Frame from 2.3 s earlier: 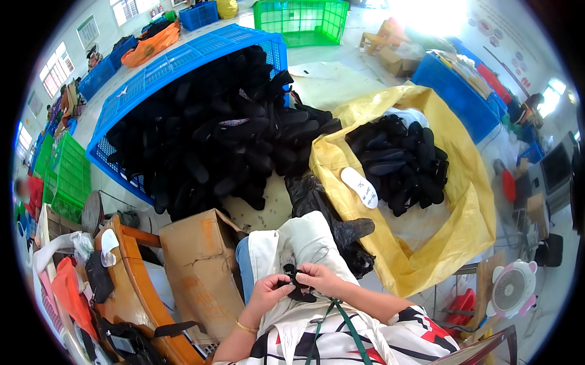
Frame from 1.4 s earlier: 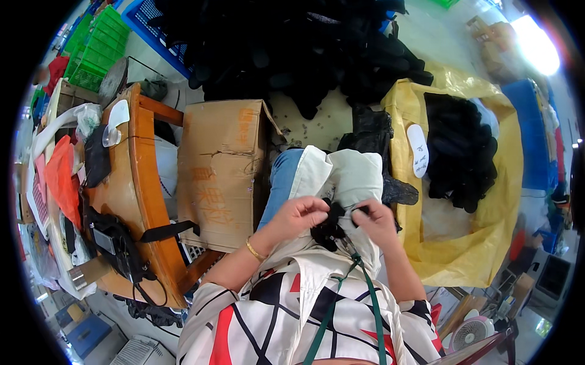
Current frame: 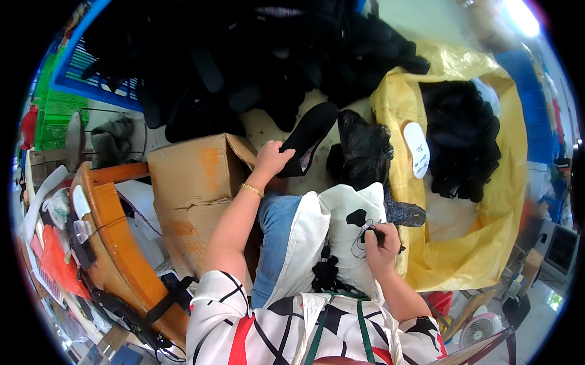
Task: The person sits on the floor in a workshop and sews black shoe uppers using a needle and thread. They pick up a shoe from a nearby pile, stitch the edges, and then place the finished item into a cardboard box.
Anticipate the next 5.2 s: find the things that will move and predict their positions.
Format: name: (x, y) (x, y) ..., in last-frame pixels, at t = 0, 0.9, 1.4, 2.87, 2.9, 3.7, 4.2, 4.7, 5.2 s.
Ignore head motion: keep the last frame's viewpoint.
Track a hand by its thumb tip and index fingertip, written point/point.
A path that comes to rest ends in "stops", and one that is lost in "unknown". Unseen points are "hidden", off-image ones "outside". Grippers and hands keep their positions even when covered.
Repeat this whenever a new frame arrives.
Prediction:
black cloth shoe: (307, 137) (298, 280) (285, 276) (282, 269) (281, 269) (285, 278) (284, 275) stops
needle with black thread: (367, 229) (340, 237) (331, 237) hidden hidden (323, 267) (301, 270) stops
left hand: (292, 152)/(281, 150) (268, 279)/(264, 274) (310, 289)/(307, 273) (289, 263)/(300, 263) (291, 265)/(302, 265) (294, 278)/(300, 268) (290, 273)/(294, 269) (291, 275)/(291, 268) (296, 274)/(293, 263)
right hand: (368, 233)/(373, 230) (337, 240)/(336, 238) (325, 242)/(327, 236) (387, 241)/(381, 248) (405, 235)/(399, 243) (330, 270)/(326, 266) (313, 278)/(309, 270) (313, 278)/(309, 269) (310, 273)/(309, 271)

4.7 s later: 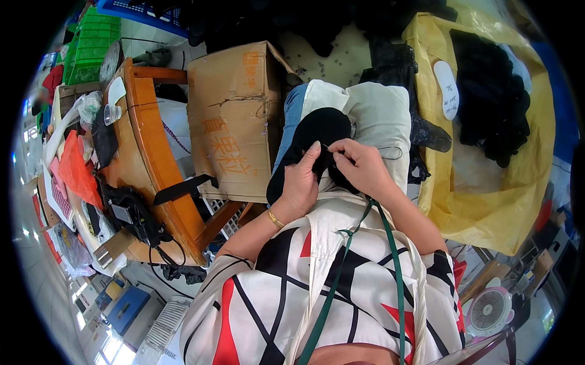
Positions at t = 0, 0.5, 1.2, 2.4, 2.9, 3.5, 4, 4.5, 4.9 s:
black cloth shoe: (309, 149) (310, 149) (309, 149) (303, 160) (316, 154) (346, 117) (350, 137) (351, 141) (353, 144)
needle with black thread: (326, 147) (329, 148) (326, 147) hidden hidden hidden hidden (475, 151) (489, 169)
left hand: (316, 147)/(317, 145) (321, 150)/(320, 141) (313, 144)/(316, 144) (340, 150)/(342, 143) (361, 168)/(349, 163) (357, 163)/(357, 148) (354, 175)/(356, 161) (344, 179)/(344, 164) (342, 174)/(339, 158)
right hand: (338, 157)/(335, 149) (335, 153)/(334, 151) (333, 155)/(332, 148) (335, 141)/(334, 134) (368, 123)/(371, 126) (384, 144)/(383, 150) (381, 147)/(383, 156) (497, 155)/(494, 157) (502, 171)/(500, 172)

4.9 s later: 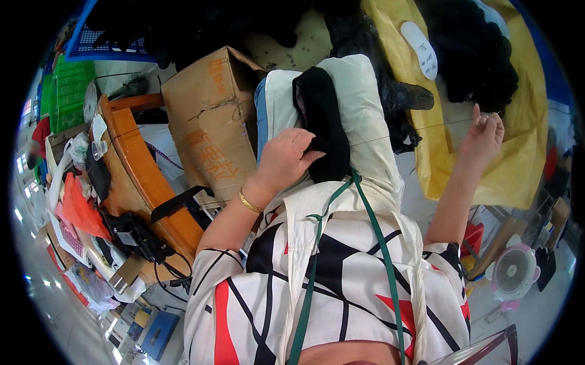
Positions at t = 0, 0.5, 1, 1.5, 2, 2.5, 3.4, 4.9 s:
black cloth shoe: (323, 121) (324, 124) (321, 123) (322, 121) (321, 121) (323, 120) (320, 119) (310, 123)
small black bow with silver center: hidden (308, 150) (306, 157) (316, 154) (316, 154) (325, 158) (329, 153) (321, 149)
needle with black thread: (479, 117) (484, 113) (341, 145) (322, 154) (321, 154) (329, 158) (335, 157) hidden
left hand: (319, 154)/(311, 139) (317, 161)/(311, 153) (311, 151)/(310, 149) (309, 148)/(312, 151) (310, 150)/(312, 151) (317, 155)/(318, 150) (326, 157)/(326, 152) (329, 155)/(327, 147)
right hand: (493, 116)/(492, 118) (487, 114)/(487, 115) (345, 146)/(342, 143) (334, 161)/(331, 155) (334, 160)/(331, 156) (334, 162)/(332, 161) (333, 160)/(333, 156) (332, 146)/(335, 147)

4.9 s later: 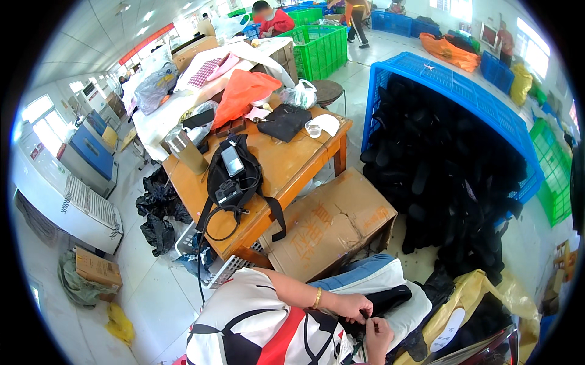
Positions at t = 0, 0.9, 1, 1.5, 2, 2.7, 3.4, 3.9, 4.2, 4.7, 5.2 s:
small black bow with silver center: (364, 316) (345, 322) (345, 321) (351, 323) (344, 318) (352, 321) (352, 321) (350, 320) (351, 317) (349, 317) (346, 317)
needle with black thread: hidden outside outside outside (371, 315) (355, 320) (354, 319) (351, 317) (349, 313) (355, 308) (443, 327)
left hand: (363, 323)/(366, 319) (342, 322)/(354, 323) (340, 321)/(352, 322) (346, 322)/(357, 323) (339, 315)/(351, 318) (340, 319)/(351, 320) (340, 319)/(350, 320) (337, 318)/(350, 320) (340, 322)/(351, 322) (343, 317)/(353, 319) (343, 314)/(351, 315)
right hand: (370, 321)/(370, 323) outside outside outside (371, 322)/(372, 319) (357, 329)/(357, 324) (356, 329)/(357, 324) (355, 323)/(356, 321) (356, 318)/(360, 316) (359, 310)/(359, 310) (458, 331)/(453, 334)

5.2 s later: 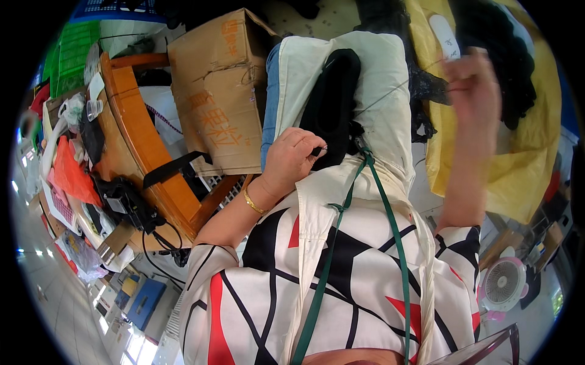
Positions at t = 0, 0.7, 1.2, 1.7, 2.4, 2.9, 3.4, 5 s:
needle with black thread: (444, 60) (332, 147) (332, 147) (330, 146) (329, 146) (326, 143) (317, 140) hidden
left hand: (315, 151)/(321, 145) (318, 150)/(317, 144) (310, 151)/(319, 145) (313, 150)/(318, 145) (316, 151)/(315, 145) (313, 154)/(314, 142) (313, 158)/(320, 149) (314, 161)/(295, 157)
right hand: (474, 56)/(470, 64) (344, 151)/(342, 148) (345, 156)/(341, 149) (339, 157)/(341, 151) (337, 156)/(340, 151) (331, 146)/(336, 143) (325, 136)/(329, 138) unknown

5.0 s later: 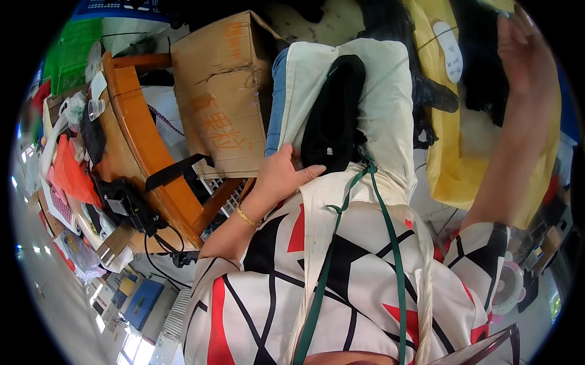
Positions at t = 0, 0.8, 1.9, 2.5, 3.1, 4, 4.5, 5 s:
black cloth shoe: (334, 114) (291, 115) (302, 110) (304, 111) (306, 112) (311, 114) (307, 115) (305, 116)
small black bow with silver center: (329, 151) (265, 102) (298, 92) (293, 89) (291, 91) (288, 94) (276, 90) (273, 92)
needle with black thread: hidden (514, 58) (303, 90) (318, 98) (325, 90) (415, 112) (303, 89) (294, 93)
left hand: (317, 168)/(298, 163) (243, 75)/(264, 65) (286, 102)/(282, 92) (283, 83)/(278, 93) (282, 85)/(275, 97) (302, 96)/(284, 89) (284, 88)/(280, 88) (281, 88)/(281, 88)

